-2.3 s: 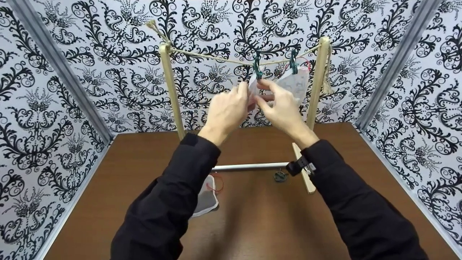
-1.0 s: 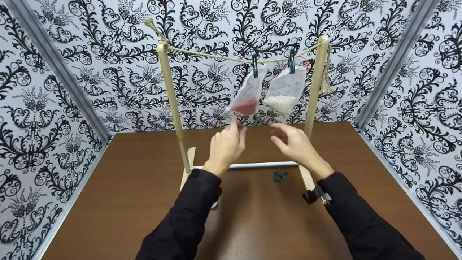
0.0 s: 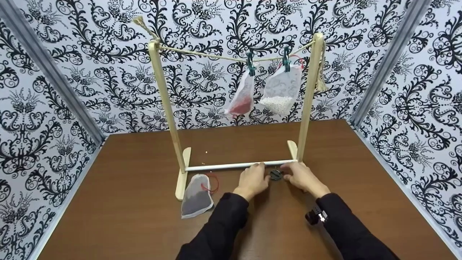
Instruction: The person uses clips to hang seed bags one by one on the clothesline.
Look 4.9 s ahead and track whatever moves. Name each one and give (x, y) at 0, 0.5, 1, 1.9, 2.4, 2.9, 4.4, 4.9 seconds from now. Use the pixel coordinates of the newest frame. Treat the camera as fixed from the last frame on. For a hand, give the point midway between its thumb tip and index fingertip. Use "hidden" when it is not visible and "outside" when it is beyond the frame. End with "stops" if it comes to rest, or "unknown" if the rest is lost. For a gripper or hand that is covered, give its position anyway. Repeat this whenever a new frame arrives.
green plastic clip: (276, 175) (275, 173) (272, 179) (263, 186) (251, 187) (249, 187) (249, 185) (251, 180)
left hand: (268, 173) (267, 180) (269, 181) (264, 189) (252, 191) (250, 191) (252, 189) (233, 179)
right hand: (284, 174) (284, 181) (283, 184) (275, 189) (261, 188) (259, 188) (259, 185) (263, 181)

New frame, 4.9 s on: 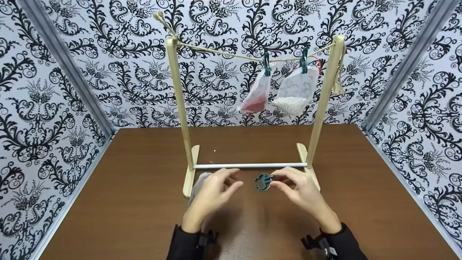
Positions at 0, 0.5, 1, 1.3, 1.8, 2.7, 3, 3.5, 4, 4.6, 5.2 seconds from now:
mesh bag of dark seeds: (199, 186) (199, 186) (207, 194) (208, 194) (209, 194) (213, 200) (214, 199) (215, 199) (217, 194) (218, 188) (219, 180)
left hand: (243, 179) (216, 174) (202, 182) (202, 184) (205, 185) (205, 193) (207, 197) (209, 194) (209, 187) (210, 183) (211, 177)

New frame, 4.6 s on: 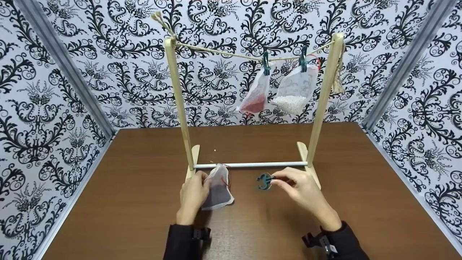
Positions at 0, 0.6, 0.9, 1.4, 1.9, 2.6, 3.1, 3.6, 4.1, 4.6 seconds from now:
green plastic clip: (265, 181) (265, 181) (265, 181) (266, 176) (265, 163) (252, 121) (241, 86) (226, 62) (225, 50) (223, 54)
mesh bag of dark seeds: (218, 188) (219, 180) (219, 178) (219, 176) (215, 160) (215, 130) (215, 113) (215, 96) (214, 87) (212, 83)
left hand: (210, 182) (211, 176) (212, 175) (213, 172) (209, 156) (210, 122) (211, 100) (207, 83) (206, 72) (205, 66)
right hand: (273, 183) (273, 183) (273, 184) (274, 177) (273, 163) (262, 121) (248, 86) (234, 62) (232, 50) (227, 56)

